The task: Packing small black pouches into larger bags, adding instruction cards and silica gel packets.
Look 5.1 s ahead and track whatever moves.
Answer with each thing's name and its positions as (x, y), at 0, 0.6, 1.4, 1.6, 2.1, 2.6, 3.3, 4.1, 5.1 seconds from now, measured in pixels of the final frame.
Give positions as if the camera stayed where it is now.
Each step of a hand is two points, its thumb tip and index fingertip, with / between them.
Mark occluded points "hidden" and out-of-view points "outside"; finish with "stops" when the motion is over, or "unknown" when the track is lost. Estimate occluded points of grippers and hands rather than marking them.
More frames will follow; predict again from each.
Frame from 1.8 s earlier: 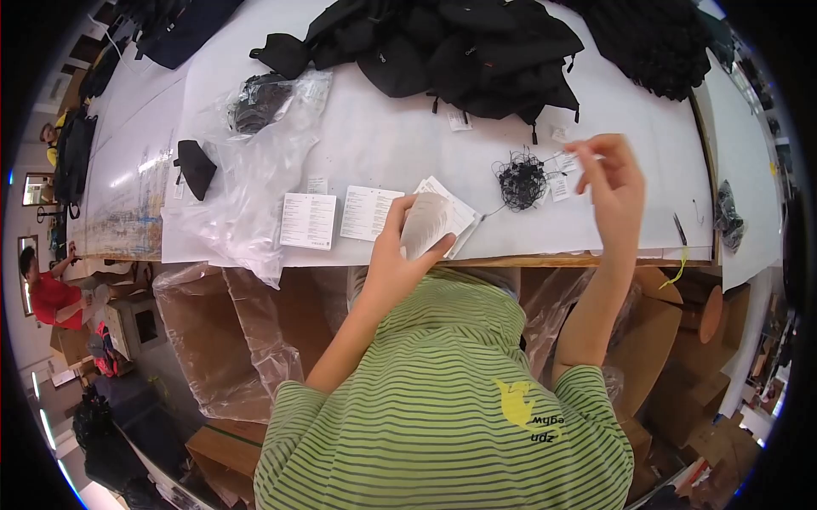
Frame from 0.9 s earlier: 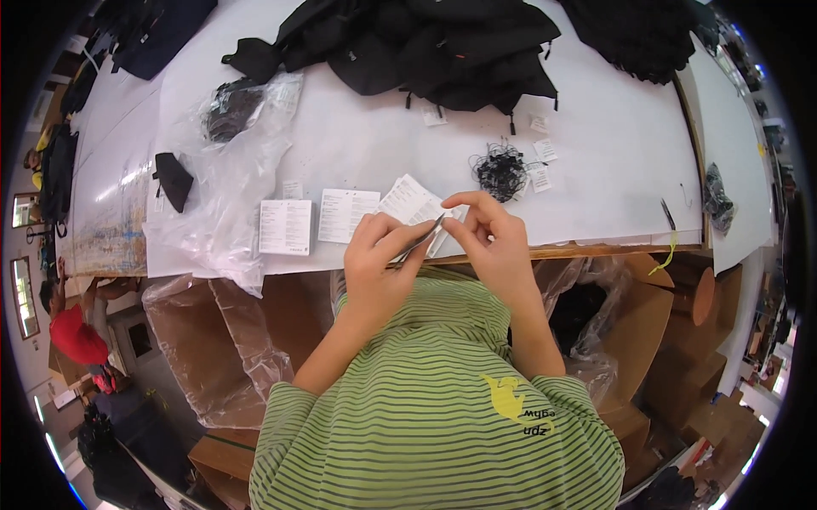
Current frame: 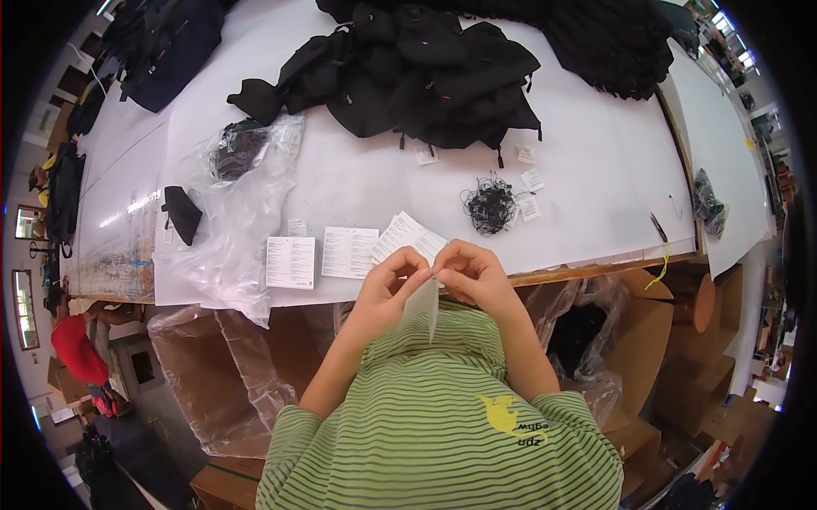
black hang tag with white instruction card: (423, 306) (454, 261) (456, 262) (456, 263) (458, 264) (452, 268) (458, 258) (521, 247) (542, 231)
black zip pouch: (426, 102) (427, 96) (417, 219) (413, 226) (421, 230) (424, 231) (422, 229) (458, 219) (472, 208)
thin black tag string: (433, 272) (474, 257) (465, 261) (462, 262) (454, 266) (456, 272) (451, 274) (523, 248) (545, 212)
left hand: (427, 273)/(428, 275) (460, 124)/(443, 115) (451, 248)/(450, 235) (440, 260)/(441, 249) (425, 270)/(426, 268) (444, 278)/(441, 278) (449, 277)/(437, 267) (436, 208)/(456, 198) (457, 208)/(456, 202)
right hand: (437, 272)/(437, 273) (474, 267)/(470, 271) (469, 249)/(471, 253) (451, 266)/(455, 264) (480, 269)/(485, 257) (462, 262)/(463, 262) (457, 271)/(462, 268) (553, 246)/(547, 247) (523, 231)/(555, 203)

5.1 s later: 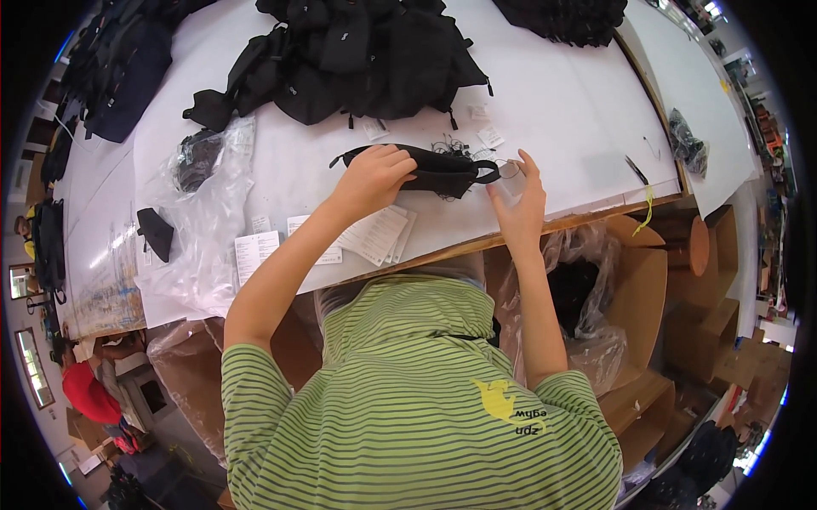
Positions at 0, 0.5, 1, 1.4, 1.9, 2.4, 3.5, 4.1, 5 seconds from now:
black hang tag with white instruction card: (507, 186) (517, 249) (522, 255) (544, 216) (497, 241) (494, 204) hidden hidden hidden
black zip pouch: (421, 171) (398, 201) (391, 295) (411, 313) (410, 314) (403, 314) (410, 293) (406, 281) (360, 199)
thin black tag string: (507, 166) (490, 213) (489, 237) (489, 254) (488, 274) hidden hidden hidden hidden
left hand: (413, 176)/(410, 169) (366, 209)/(360, 195) (370, 315)/(364, 301) (392, 338)/(388, 325) (399, 339)/(394, 322) (397, 335)/(390, 317) (411, 310)/(411, 294) (382, 133)/(374, 127) (361, 196)/(354, 183)
right hand: (488, 189)/(516, 155) (516, 231)/(514, 206) (522, 261)/(528, 245) (562, 194)/(547, 201) (503, 232)/(488, 242) (505, 201)/(508, 218) (430, 293)/(438, 288) (439, 306)/(451, 289) (448, 198)/(442, 209)

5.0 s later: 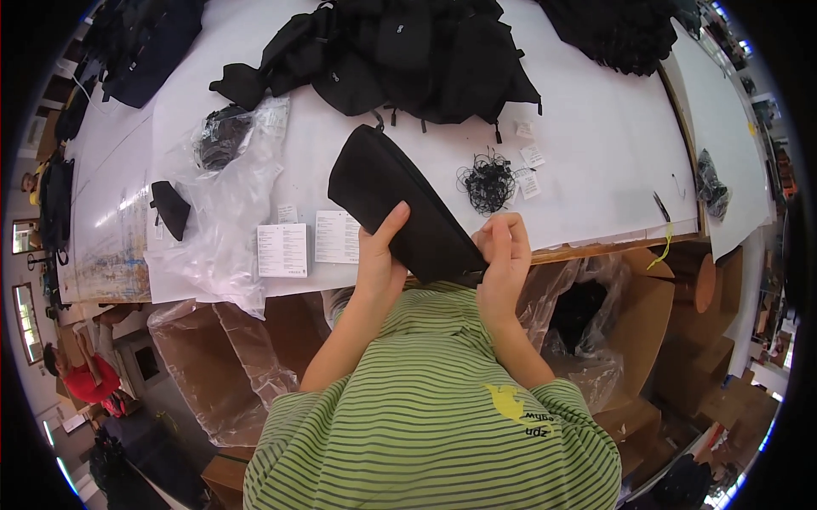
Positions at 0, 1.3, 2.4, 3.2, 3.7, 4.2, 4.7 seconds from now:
black zip pouch: (402, 208) (384, 189) (576, 132) (572, 135) (566, 128) stops
left hand: (405, 205)/(394, 188) (363, 181)/(377, 173) (228, 221)/(230, 212) (277, 139)/(266, 120) (246, 125)/(237, 114) (290, 123)/(273, 98) (260, 134)/(254, 126)
right hand: (493, 222)/(485, 231) (439, 275)/(456, 234) (583, 161)/(592, 151) (577, 168)/(586, 154) stops

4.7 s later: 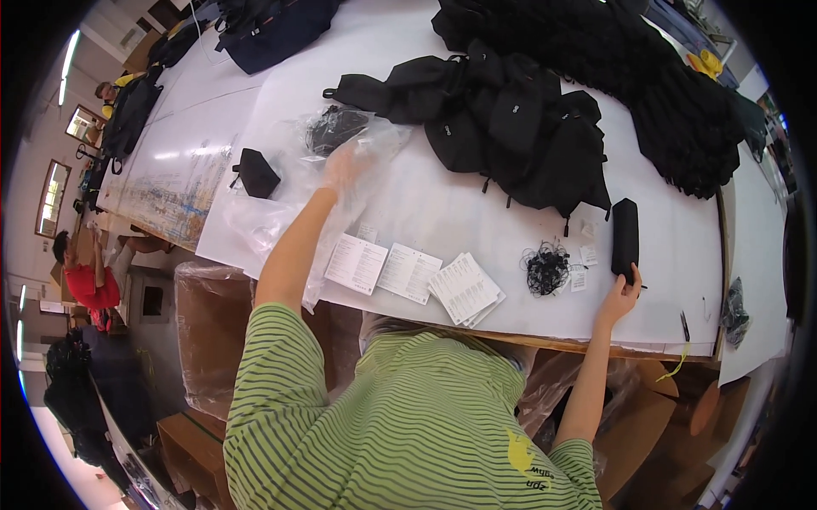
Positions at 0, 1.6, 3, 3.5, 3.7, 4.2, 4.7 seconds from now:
clear plastic bag: (306, 198) (315, 214) stops
handful of white silica gel packets: hidden (444, 187) (471, 217) stops
black hang tag with white instruction card: hidden hidden (463, 279) (471, 306) (467, 317) (516, 261) (563, 227)
black zip pouch: (513, 117) (513, 117) (513, 117) (513, 117) (513, 117) (513, 117) (526, 103)
thin black tag string: hidden hidden (505, 271) (498, 286) (487, 295) hidden hidden
left hand: (365, 150)/(360, 141) (450, 195)/(440, 189) (480, 291)/(466, 264) (470, 299)/(474, 291) (468, 288)/(473, 295) (520, 229)/(513, 212) (529, 132)/(512, 124)
right hand: (623, 274)/(631, 263) (629, 280)/(636, 271) (507, 279)/(510, 275) (499, 292)/(504, 288) (493, 301)/(498, 296) (522, 273)/(520, 275) (573, 233)/(572, 236)

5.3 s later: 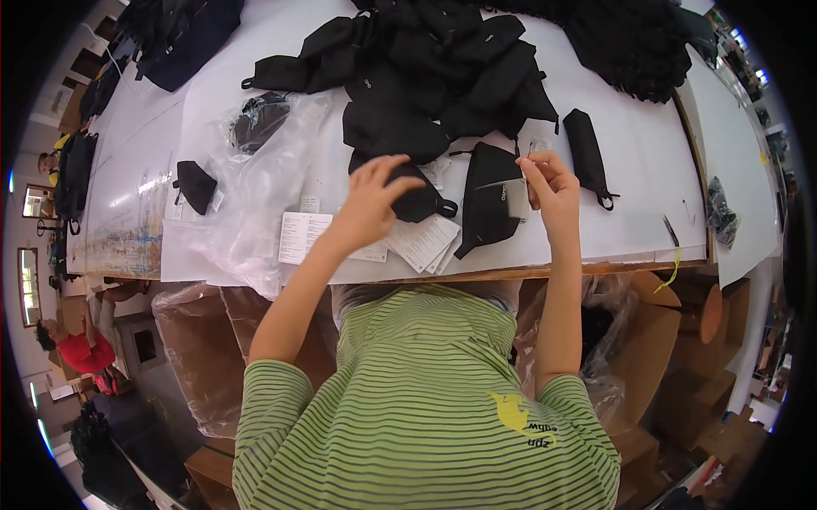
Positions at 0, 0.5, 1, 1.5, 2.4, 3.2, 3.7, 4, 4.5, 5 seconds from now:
black hang tag with white instruction card: (508, 194) (501, 215) (394, 268) (427, 234) (420, 238) (436, 267) (452, 235) (483, 228) (487, 230) (481, 220)
black zip pouch: (406, 191) (383, 184) (356, 210) (349, 211) (359, 214) (361, 213) (399, 222) (400, 201) (397, 200) (399, 193)
thin black tag string: hidden hidden hidden (424, 235) (411, 250) (414, 257) (451, 225) (470, 208) (468, 211) (469, 201)
left hand: (383, 208)/(417, 185) (444, 203)/(443, 194) (385, 253)/(380, 244) (385, 252)/(386, 248) (402, 256)/(400, 250) (417, 260)/(411, 259) (381, 201)/(411, 190) (362, 207)/(373, 185) (363, 214)/(362, 197) (371, 200)/(374, 187)
right hand: (524, 163)/(519, 163) (507, 197)/(504, 198) (399, 254)/(398, 244) (460, 228)/(458, 223) (414, 261)/(424, 255) (426, 239)/(435, 252) (470, 206)/(476, 221) (499, 199)/(499, 214) (503, 202)/(501, 218) (495, 212)/(496, 219)

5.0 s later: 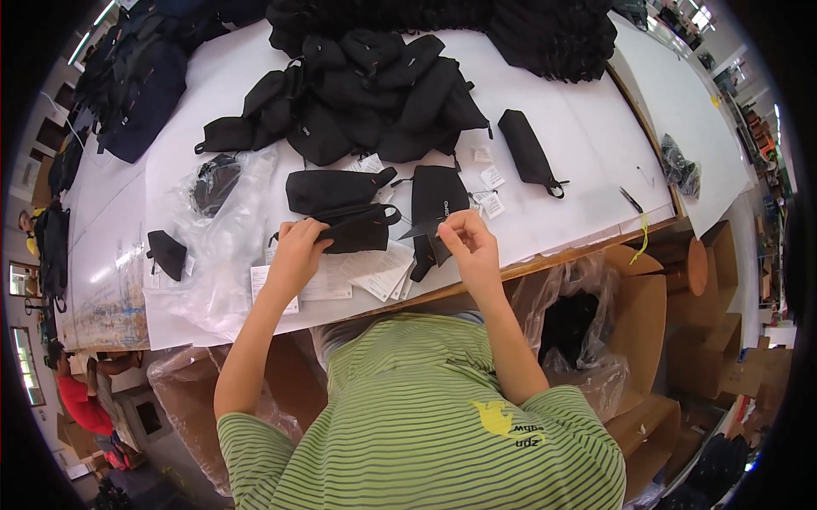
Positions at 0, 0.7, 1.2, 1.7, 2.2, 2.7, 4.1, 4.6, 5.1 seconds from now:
black hang tag with white instruction card: (430, 238) (417, 240) (462, 251) (492, 220) (485, 221) hidden hidden hidden hidden
black zip pouch: (347, 229) (354, 216) (357, 265) (405, 349) (397, 331) (408, 322) (405, 323) (402, 302) (382, 258)
white silica gel packet: hidden hidden hidden hidden hidden (324, 239) hidden (305, 245) hidden
left hand: (327, 241)/(327, 228) (333, 229)/(328, 217) (336, 284)/(328, 270) (393, 370)/(385, 358) (380, 347)/(374, 332) (408, 339)/(407, 324) (342, 256)/(326, 250) (334, 237)/(323, 230) (361, 277)/(321, 235)
right hand: (442, 227)/(445, 234) (412, 261)/(420, 214) (472, 243)/(456, 220) (506, 212)/(491, 218) (490, 219)/(488, 246) (425, 334)/(436, 321) (438, 339)/(438, 327) (440, 322)/(438, 308) (418, 296)/(420, 280)

